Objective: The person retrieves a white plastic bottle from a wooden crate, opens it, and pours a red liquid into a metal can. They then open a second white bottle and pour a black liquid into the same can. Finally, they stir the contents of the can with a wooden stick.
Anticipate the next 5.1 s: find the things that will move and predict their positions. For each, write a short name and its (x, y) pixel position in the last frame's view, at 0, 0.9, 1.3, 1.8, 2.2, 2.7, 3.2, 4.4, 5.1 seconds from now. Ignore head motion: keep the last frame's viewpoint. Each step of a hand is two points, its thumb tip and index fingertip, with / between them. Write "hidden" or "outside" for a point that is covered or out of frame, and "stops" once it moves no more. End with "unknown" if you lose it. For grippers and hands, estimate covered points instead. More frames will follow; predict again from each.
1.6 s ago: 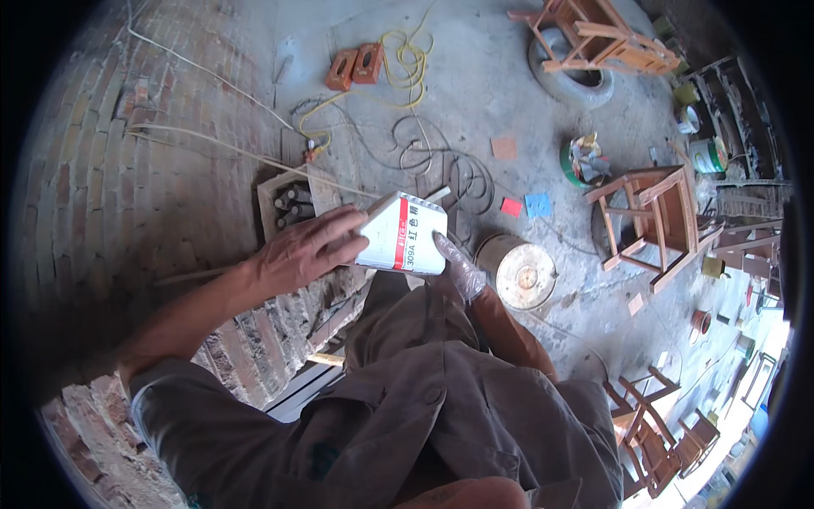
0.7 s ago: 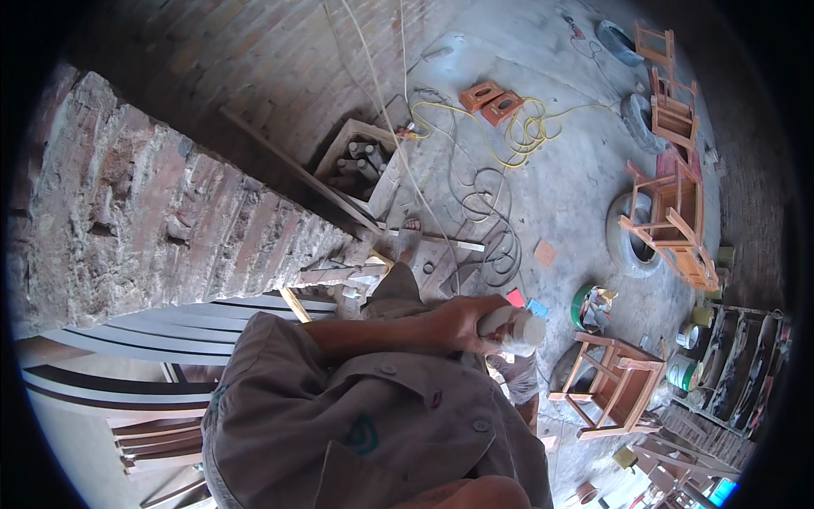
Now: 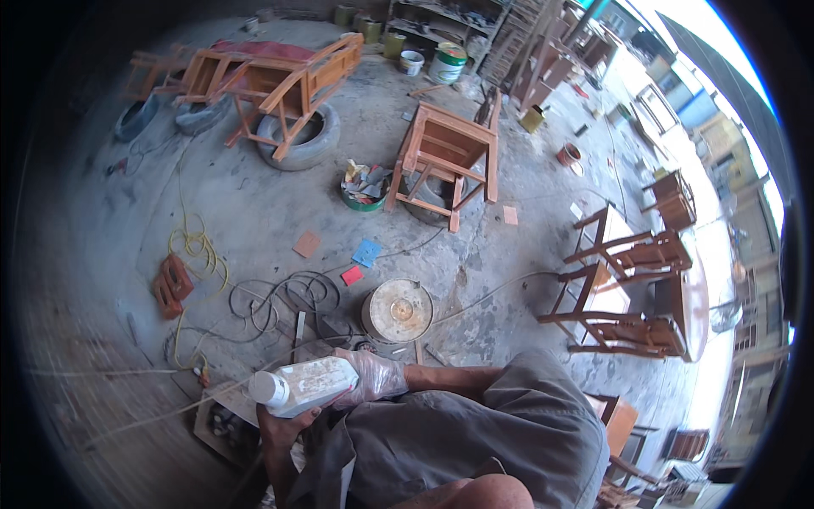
white plastic bottle with red-striped label: (308, 386) (300, 367) (353, 353) (376, 336) (394, 313) (411, 291) (415, 292) (416, 300) (416, 300)
white screw cap: (265, 387) (301, 359) (352, 315) (382, 301) (408, 292) (428, 283) (435, 289) hidden hidden
left hand: (316, 410)/(295, 377) (306, 390)/(300, 356) (357, 363)/(354, 339) (349, 336)/(352, 329) (327, 430)/(321, 429) (338, 469)/(334, 469) (337, 459)/(341, 465) (271, 429)/(269, 432) (282, 431)/(281, 431)
right hand: (338, 407)/(329, 370) (322, 393)/(331, 350) (361, 372)/(368, 345) (382, 350)/(387, 332) (395, 325)/(408, 315) (413, 301)/(431, 298) (418, 305)/(432, 291) (400, 365)/(407, 356) (377, 357)/(385, 347)

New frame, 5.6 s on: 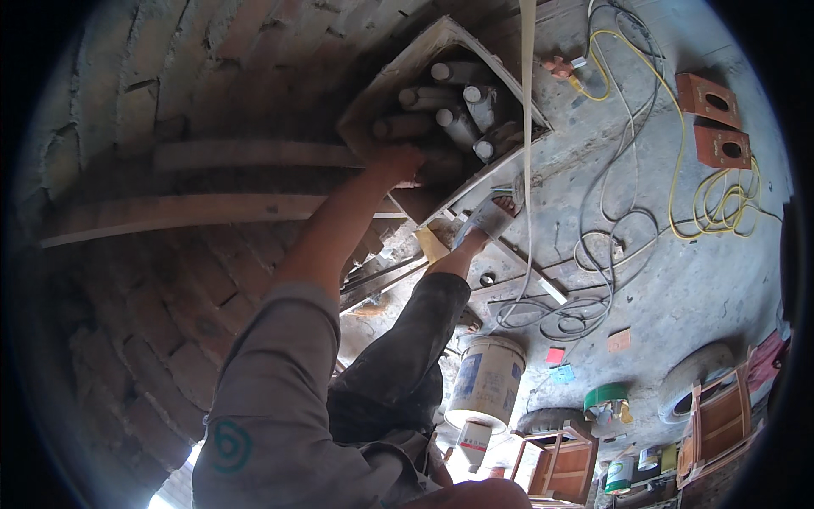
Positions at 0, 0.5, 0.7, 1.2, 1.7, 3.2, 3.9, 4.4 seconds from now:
white plastic bottle with red-striped label: (403, 126) (403, 126) hidden hidden hidden (422, 101) (374, 268) (309, 310)
left hand: (414, 180)/(417, 162) (438, 137)/(427, 128) (415, 132)/(408, 118) (421, 133)/(421, 119) (414, 133)/(424, 112) (396, 113)/(386, 89) (329, 274)/(326, 243) (277, 330)/(282, 303)
right hand: (447, 417)/(452, 413) (441, 415)/(445, 411) (440, 417)/(443, 413) (434, 414)/(437, 410) (427, 420)/(428, 415) (392, 426)/(393, 418) (438, 436)/(431, 447) (483, 427)/(481, 425)

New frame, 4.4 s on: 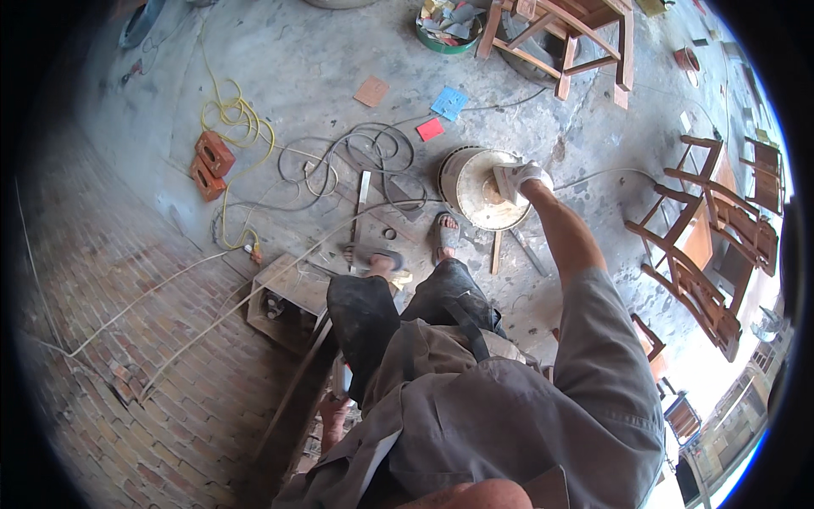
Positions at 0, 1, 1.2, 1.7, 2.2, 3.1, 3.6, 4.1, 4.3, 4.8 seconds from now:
white plastic bottle with red-striped label: (510, 182) (516, 233) (546, 274) (571, 326) (586, 321) (683, 194) (704, 113) (703, 87) (698, 75) (678, 36)
white plastic bottle with red-striped label: (341, 378) (313, 307) (328, 291) (410, 251) (519, 185) (593, 108) (625, 73) (632, 8) outside outside
left hand: (352, 398)/(340, 391) (303, 328)/(290, 318) (318, 310)/(302, 297) (385, 268)/(374, 242) (500, 197)/(495, 176) (594, 121)/(576, 104) (627, 82)/(610, 71) (630, 13)/(622, 6) (628, 0)/outside outside
right hand: (508, 174)/(520, 171) (525, 234)/(537, 241) (548, 278)/(558, 282) (571, 327)/(574, 332) (588, 327)/(588, 337) (683, 202)/(685, 216) (705, 120)/(708, 128) (708, 94)/(711, 105) (702, 80)/(705, 90) (680, 42)/(684, 48)

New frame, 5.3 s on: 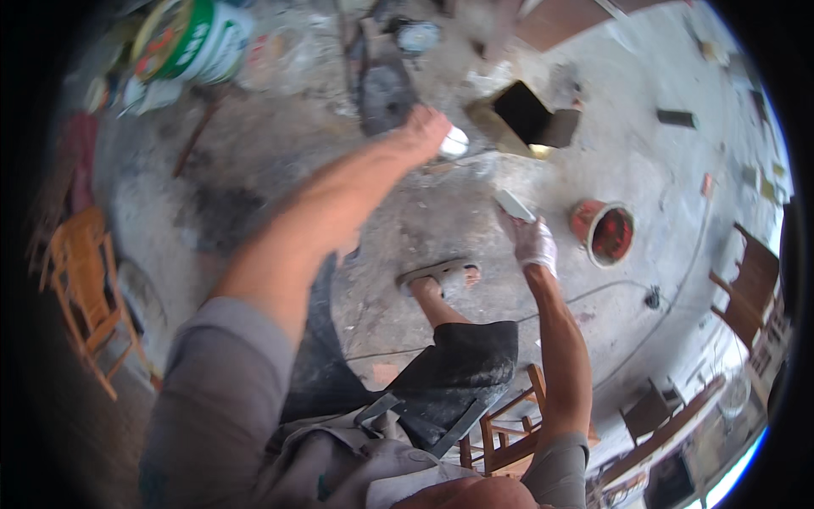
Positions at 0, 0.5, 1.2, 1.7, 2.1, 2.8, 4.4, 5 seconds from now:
white plastic bottle with red-striped label: (515, 215) (503, 187) (490, 177) (444, 153) (434, 184) (431, 167) (427, 174) (422, 174)
white plastic bottle with red-striped label: (448, 141) (439, 65) (433, 57) stops
white screw cap: hidden hidden hidden (468, 150) (462, 156) (454, 165) (450, 176) (457, 160)
left hand: (431, 138)/(432, 135) (430, 56)/(439, 55) (438, 184)/(472, 145) (432, 174)/(440, 147) (420, 204)/(439, 180) (420, 189)/(430, 161) (413, 193)/(427, 168) (411, 191)/(421, 163)
right hand: (517, 221)/(531, 224) (508, 183)/(525, 184) (492, 189)/(506, 186) (454, 153)/(473, 148) (447, 183)/(452, 164) (462, 187)/(466, 160) (452, 193)/(458, 172) (458, 176)/(453, 154)

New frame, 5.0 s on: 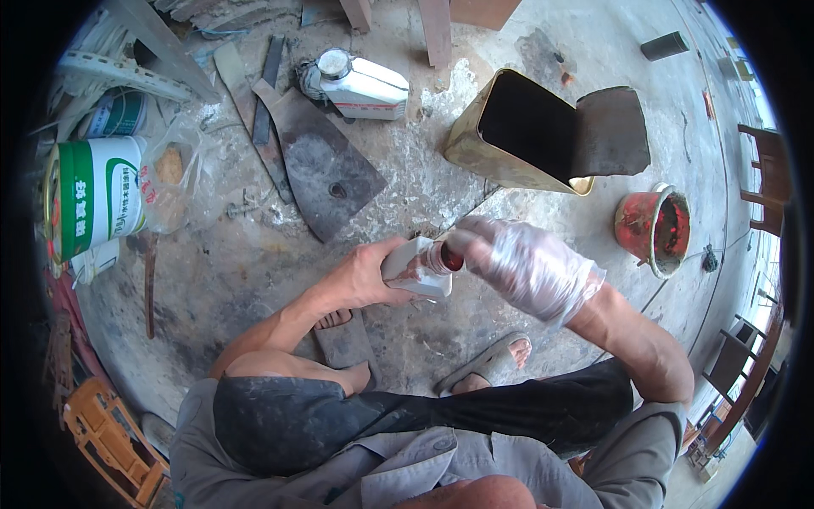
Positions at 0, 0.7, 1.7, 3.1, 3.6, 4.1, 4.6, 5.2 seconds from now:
white plastic bottle with red-striped label: (418, 268) (395, 291) (378, 324) (381, 319) (405, 288) (399, 286) (403, 276) (407, 273)
white screw cap: (463, 244) (454, 242) (446, 259) (448, 256) (559, 202) (574, 145) (584, 94) (606, 106)
left hand: (411, 301)/(411, 252) (385, 318)/(389, 271) (373, 340)/(389, 302) (376, 338)/(392, 299) (383, 327)/(399, 260) (381, 322)/(390, 256) (388, 316)/(390, 248) (393, 310)/(395, 242)
right hand: (475, 268)/(454, 238) (462, 260)/(448, 231) (452, 280)/(439, 254) (453, 278)/(440, 247) (550, 235)/(563, 171) (610, 129)/(601, 89) (588, 136)/(591, 110) (603, 133)/(624, 84)

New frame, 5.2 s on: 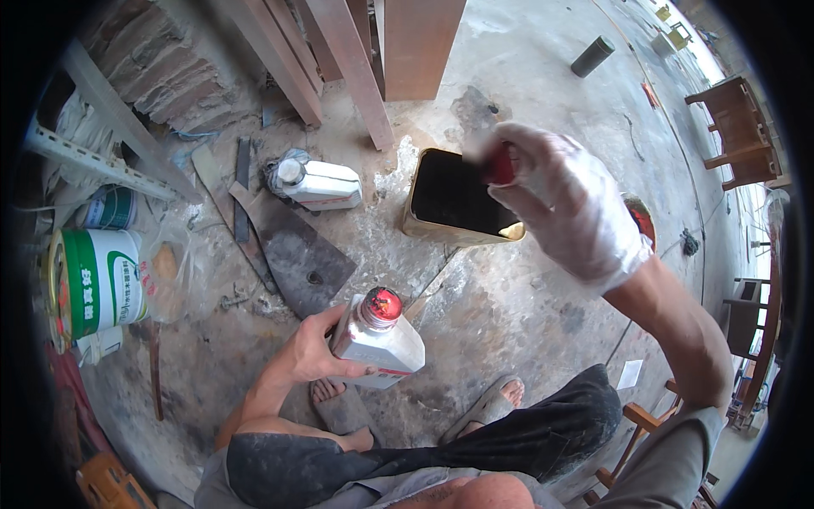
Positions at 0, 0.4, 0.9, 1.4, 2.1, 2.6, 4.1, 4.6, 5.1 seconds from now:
white plastic bottle with red-striped label: (378, 341) (381, 344) (380, 356) (371, 359) (358, 340) (340, 329) (194, 264) (205, 266) (191, 274)
white plastic bottle with red-striped label: (320, 185) (320, 185) (320, 185) (320, 185) (320, 185) (320, 185) (320, 185) (314, 194) (316, 203)
white screw cap: (497, 164) (436, 247) (367, 338) (370, 354) (346, 351) (324, 341) (162, 259) (189, 276) (178, 278)
left hand: (369, 373)/(364, 317) (377, 372)/(373, 320) (383, 377)/(383, 334) (396, 375)/(397, 333) (381, 356)/(375, 312) (374, 344)/(359, 300) (209, 259)/(190, 264) (221, 265)/(202, 268) (292, 289)/(237, 263)
right hand: (503, 187)/(506, 139) (463, 305)/(445, 269) (424, 339)/(424, 309) (443, 348)/(428, 315) (414, 348)/(402, 315) (394, 344)/(381, 307) (426, 335)/(406, 289) (322, 200)/(311, 142) (313, 212)/(320, 182)

